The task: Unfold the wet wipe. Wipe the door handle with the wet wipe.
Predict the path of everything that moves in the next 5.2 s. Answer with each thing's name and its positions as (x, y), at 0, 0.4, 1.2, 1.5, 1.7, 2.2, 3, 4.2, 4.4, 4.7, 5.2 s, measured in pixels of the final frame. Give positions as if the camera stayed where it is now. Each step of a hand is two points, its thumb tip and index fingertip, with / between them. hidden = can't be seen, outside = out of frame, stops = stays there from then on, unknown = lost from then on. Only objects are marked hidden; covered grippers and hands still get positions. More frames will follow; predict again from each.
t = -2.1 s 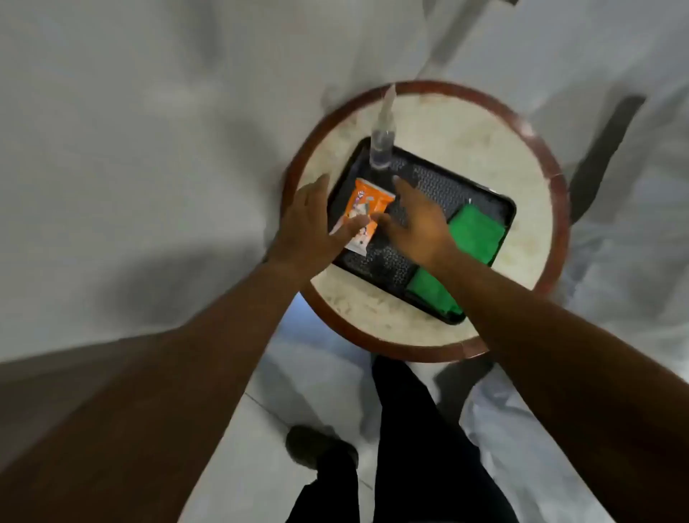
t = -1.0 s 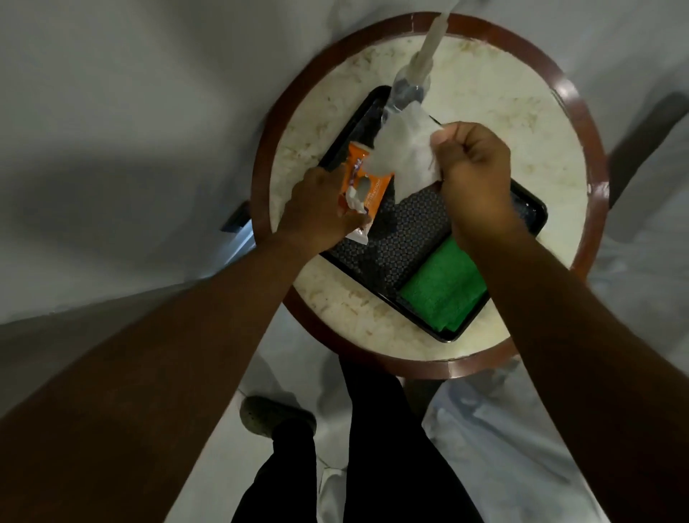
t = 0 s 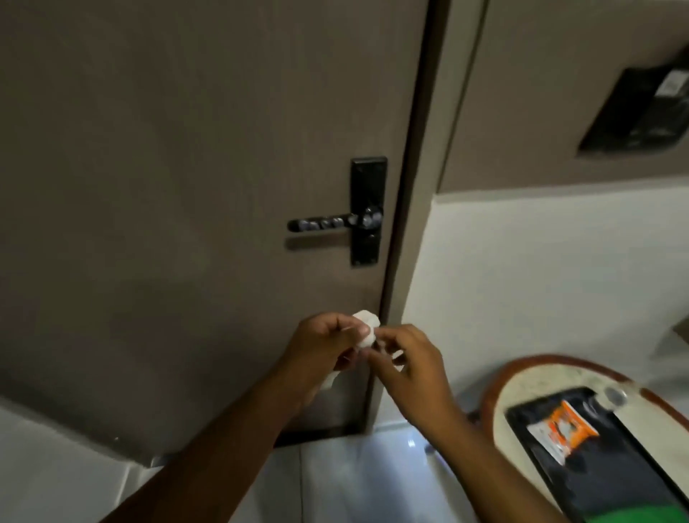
white wet wipe: (364, 329) (321, 330) (326, 258) (330, 256) (332, 255) (338, 240) (333, 223) (348, 232) (310, 226) (351, 225) (344, 230)
left hand: (364, 329)/(366, 337) (318, 285)/(311, 278) (313, 219)/(322, 223) (296, 223)/(301, 218) (270, 208)/(275, 200) (277, 213)/(286, 215) (279, 208)/(285, 214) (312, 76)/outside stops
right hand: (362, 352)/(366, 340) (326, 295)/(315, 292) (342, 233)/(343, 209) (361, 219)/(354, 204) (393, 210)/(380, 203) (379, 203)/(377, 213) (329, 258)/(291, 227) (368, 248)/(311, 224) (298, 239)/(259, 224) (372, 243)/(317, 221) (358, 242)/(308, 220)

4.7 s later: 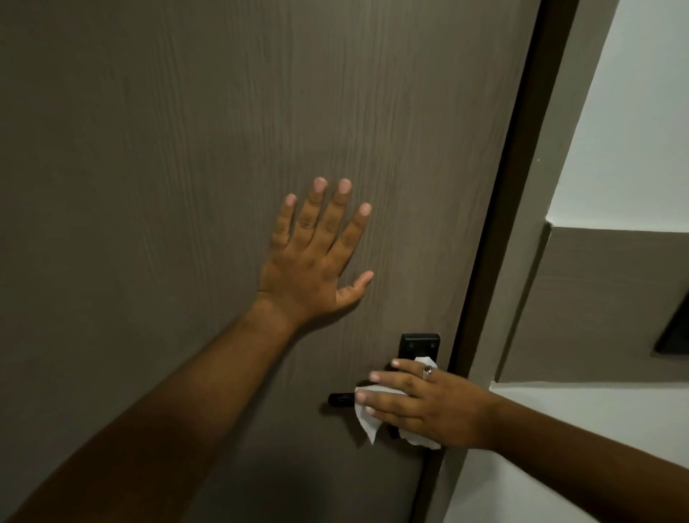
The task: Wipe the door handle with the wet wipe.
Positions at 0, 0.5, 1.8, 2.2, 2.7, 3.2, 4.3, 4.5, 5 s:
white wet wipe: (396, 401) (388, 407) (328, 402) (388, 406) (363, 414) (365, 422) (370, 410) (327, 408) (383, 404)
right hand: (417, 422)/(359, 396) (402, 419)/(350, 394) (324, 406)/(286, 384) (417, 412)/(368, 386) (376, 404)/(340, 376) (380, 405)/(347, 382) (373, 426)/(337, 388) (332, 421)/(299, 383) (413, 409)/(361, 381)

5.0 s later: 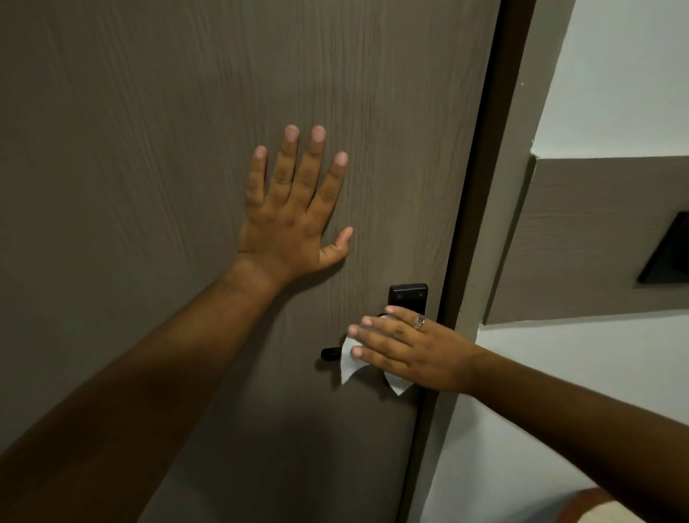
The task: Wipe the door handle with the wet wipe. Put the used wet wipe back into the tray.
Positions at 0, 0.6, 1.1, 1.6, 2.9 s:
white wet wipe: (375, 355) (382, 366) (341, 361) (403, 405) outside
left hand: (348, 218)/(330, 146) (348, 223)/(331, 150) (348, 223)/(331, 151) (389, 351)/(393, 352) outside
right hand: (405, 357)/(351, 334) (406, 362)/(357, 338) (362, 376)/(316, 338) (402, 372)/(402, 360) outside

